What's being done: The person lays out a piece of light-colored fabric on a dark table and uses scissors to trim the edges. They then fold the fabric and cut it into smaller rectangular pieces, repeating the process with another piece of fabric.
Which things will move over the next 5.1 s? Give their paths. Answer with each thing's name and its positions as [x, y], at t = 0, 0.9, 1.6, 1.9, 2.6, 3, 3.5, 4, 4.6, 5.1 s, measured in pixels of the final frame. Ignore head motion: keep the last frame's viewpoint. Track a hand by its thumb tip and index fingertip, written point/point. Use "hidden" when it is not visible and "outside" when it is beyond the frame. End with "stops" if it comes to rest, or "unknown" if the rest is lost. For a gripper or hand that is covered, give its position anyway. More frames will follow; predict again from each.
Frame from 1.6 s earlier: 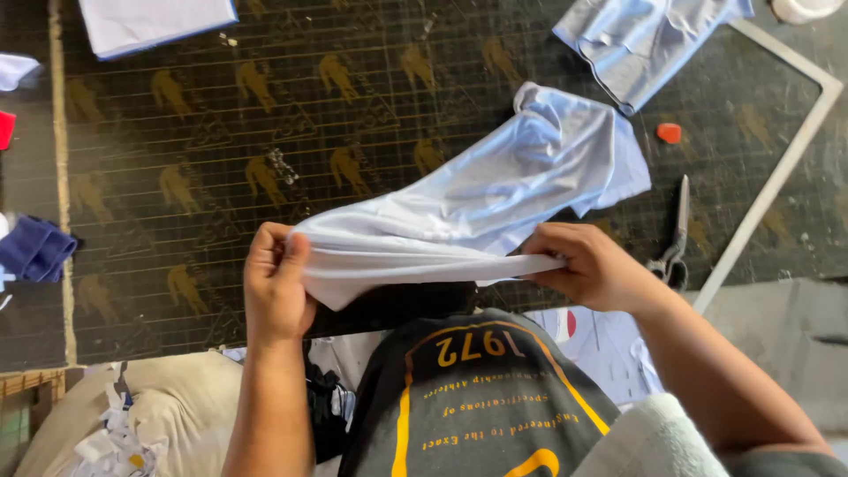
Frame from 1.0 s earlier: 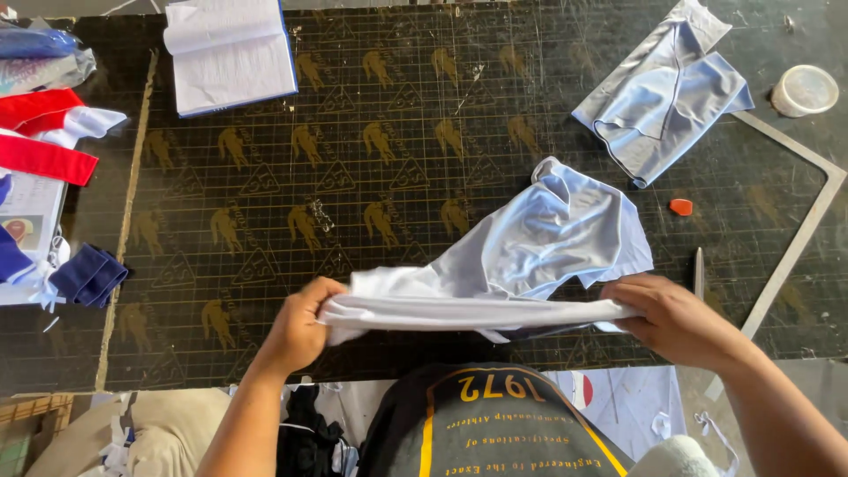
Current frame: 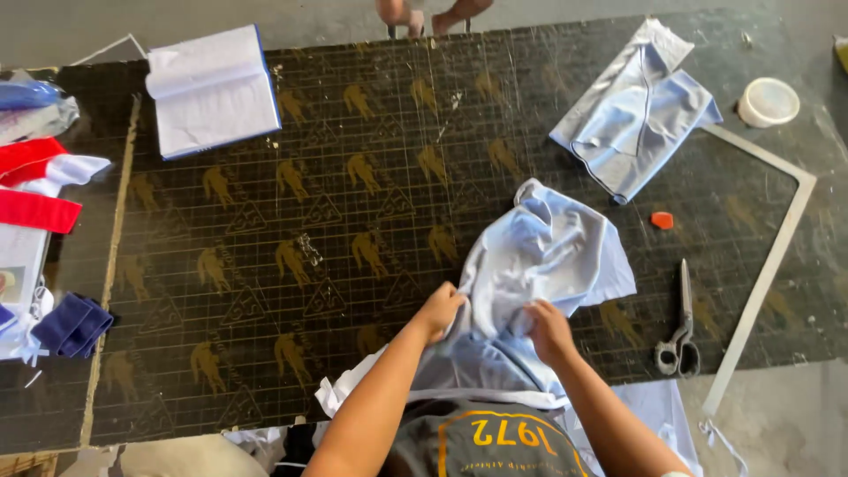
pale blue-white printed fabric: [523, 291] [476, 306] [435, 173] [440, 234] [448, 282] [454, 290] [452, 281] [449, 279] [452, 280] [457, 274]
left hand: [469, 302]/[464, 302] [316, 263]/[320, 263] [276, 275]/[248, 251] [343, 349]/[332, 336] [361, 316]/[362, 315] [365, 264]/[357, 258] [342, 237]/[337, 239] [347, 232]/[342, 231] [349, 237]/[346, 234] [346, 216]/[342, 216]
right hand: [519, 328]/[522, 314] [609, 199]/[625, 201] [635, 213]/[644, 201] [581, 301]/[579, 289] [582, 327]/[588, 318] [546, 228]/[548, 224] [540, 210]/[545, 208] [538, 200]/[540, 191] [540, 206]/[543, 200] [550, 181]/[556, 179]

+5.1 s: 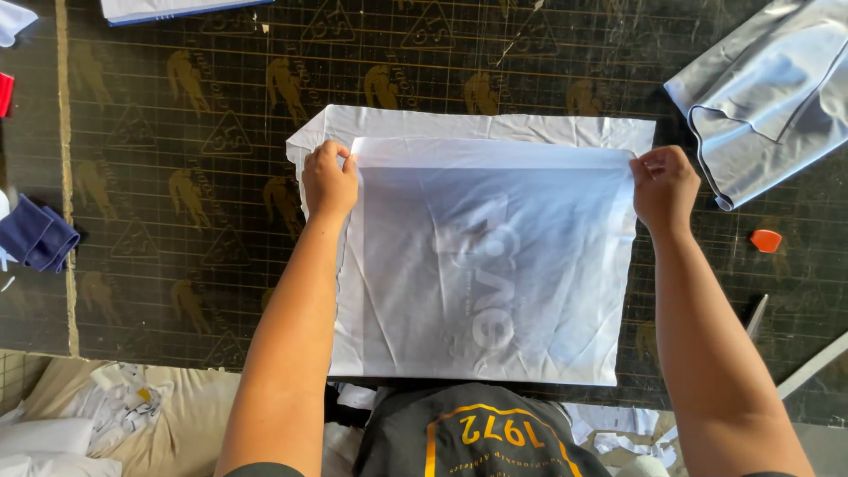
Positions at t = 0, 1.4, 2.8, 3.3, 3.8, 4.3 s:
large metal scissors: [757, 318] [757, 318] [437, 447] [380, 429] [367, 410] [365, 405]
left hand: [351, 158]/[345, 159] [416, 325]/[395, 287] [336, 361]/[330, 314] [337, 368]/[330, 313] stops
right hand: [634, 160]/[645, 162] [661, 373]/[688, 358] outside [359, 459]/[369, 463] [339, 436]/[351, 439] [336, 434]/[352, 439]

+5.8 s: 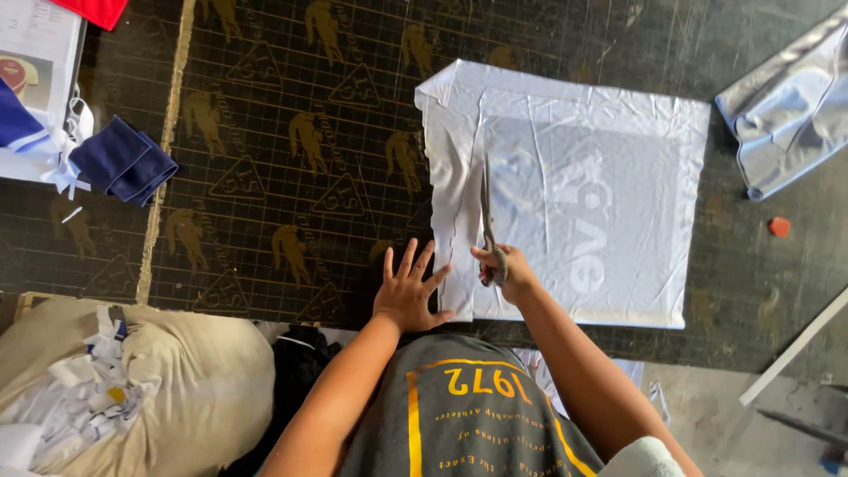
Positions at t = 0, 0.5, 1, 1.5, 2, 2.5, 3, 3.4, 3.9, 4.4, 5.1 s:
large metal scissors: [489, 228] [495, 173] [495, 141] [483, 196] [613, 347] [704, 408] [709, 376] [704, 363] [709, 351] [723, 325] [730, 253]
ragged white fabric strip: hidden hidden [458, 183] [447, 200] [413, 255] hidden hidden hidden hidden hidden hidden
left hand: [452, 314]/[449, 266] [448, 316]/[448, 265] [449, 315]/[448, 268] [441, 293]/[431, 284] [431, 313]/[417, 314] [467, 397]/[455, 399] [654, 336]/[657, 310] [656, 334]/[661, 312] [654, 333]/[657, 315] [648, 341]/[653, 317] [648, 355]/[656, 314]
right hand: [471, 248]/[484, 261] [480, 192]/[488, 210] [477, 158]/[492, 178] [467, 205]/[475, 205] [585, 376]/[591, 375] [671, 430]/[667, 431] [670, 396]/[673, 403] [660, 383]/[667, 389] [663, 376]/[672, 383] [669, 345]/[680, 356] [675, 278]/[686, 290]

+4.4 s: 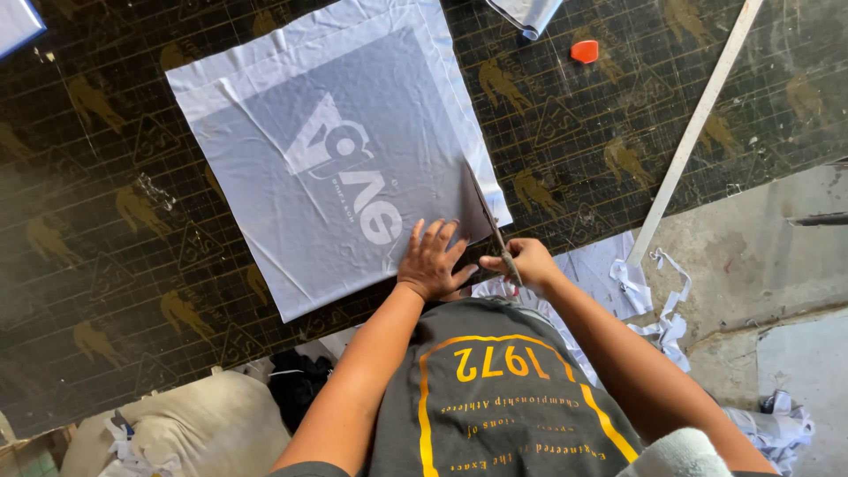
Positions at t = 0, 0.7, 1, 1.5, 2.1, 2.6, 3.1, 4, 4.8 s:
pale blue-white printed fabric: [344, 152] [344, 152] [344, 152] [344, 152] [344, 152] [344, 152] [344, 152] [340, 165] [334, 201]
large metal scissors: [493, 225] [461, 145] [458, 134] [438, 86] [418, 41] [470, 113] [584, 283] [573, 147] [573, 147]
narrow white fabric strip: hidden hidden hidden hidden [459, 111] [474, 96] hidden hidden hidden
left hand: [472, 264]/[466, 238] [477, 279]/[465, 233] [477, 274]/[465, 232] [477, 269]/[464, 232] [477, 271]/[465, 232] [478, 271]/[464, 234] [477, 270]/[463, 232] [301, 312]/[296, 310] [277, 235]/[261, 217]
right hand: [480, 263]/[501, 267] [452, 191]/[474, 196] [451, 177]/[472, 181] [436, 136]/[458, 139] [415, 87]/[439, 92] [462, 148]/[485, 148] [574, 334]/[589, 328] [483, 239]/[481, 235] [440, 183]/[434, 169]

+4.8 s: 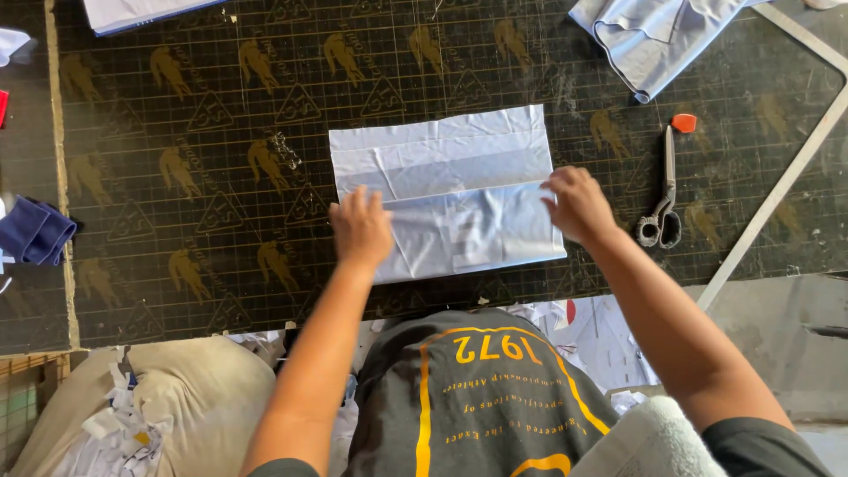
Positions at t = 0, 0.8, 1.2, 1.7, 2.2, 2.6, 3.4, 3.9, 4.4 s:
pale blue-white printed fabric: [448, 195] [381, 176] [385, 174] [430, 165] [430, 165] [430, 165] [430, 165] [436, 176] [435, 178]
large metal scissors: [665, 196] [661, 191] [665, 194] [592, 289] [555, 306] [542, 306] [536, 307] [564, 310] [563, 306]
left hand: [389, 213]/[379, 194] [401, 215]/[389, 181] [432, 236]/[414, 196] [464, 221]/[446, 177] [472, 231]/[455, 189] [471, 247]/[452, 203] [474, 246]/[453, 202] [499, 235]/[501, 238] [469, 238]/[468, 240]
right hand: [543, 202]/[541, 189] [636, 233]/[654, 225] [649, 233]/[661, 227] [582, 329]/[583, 329] [544, 343]/[555, 352] [534, 335]/[543, 338] [531, 341]/[543, 341] [550, 342]/[558, 347] [543, 339]/[555, 344]

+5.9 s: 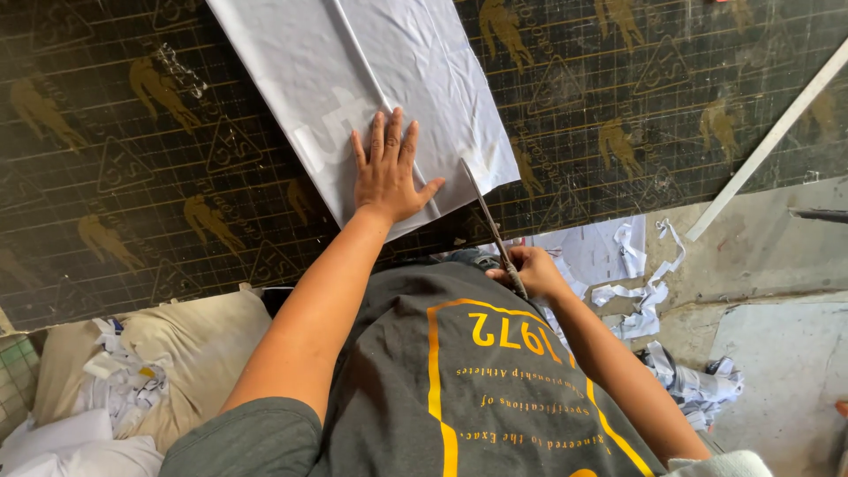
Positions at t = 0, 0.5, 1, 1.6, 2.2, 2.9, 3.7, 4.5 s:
pale blue-white printed fabric: [371, 99] [371, 99] [371, 99] [371, 99] [371, 99] [371, 99] [371, 99] [516, 106]
large metal scissors: [494, 232] [480, 212] [460, 163] [436, 102] [405, 23] outside [598, 257] [721, 122]
left hand: [443, 182]/[413, 123] [443, 185]/[412, 123] [440, 190]/[412, 121] [444, 181]/[411, 117] [441, 183]/[410, 117] [443, 186]/[403, 114] [498, 141]/[464, 86] [588, 159]/[583, 154]
right hand: [486, 279]/[502, 278] [467, 250]/[486, 248] [455, 214]/[471, 210] [434, 156]/[455, 155] [406, 83]/[428, 85] [401, 52]/[420, 52] [560, 276]/[575, 289] [584, 177]/[588, 118]

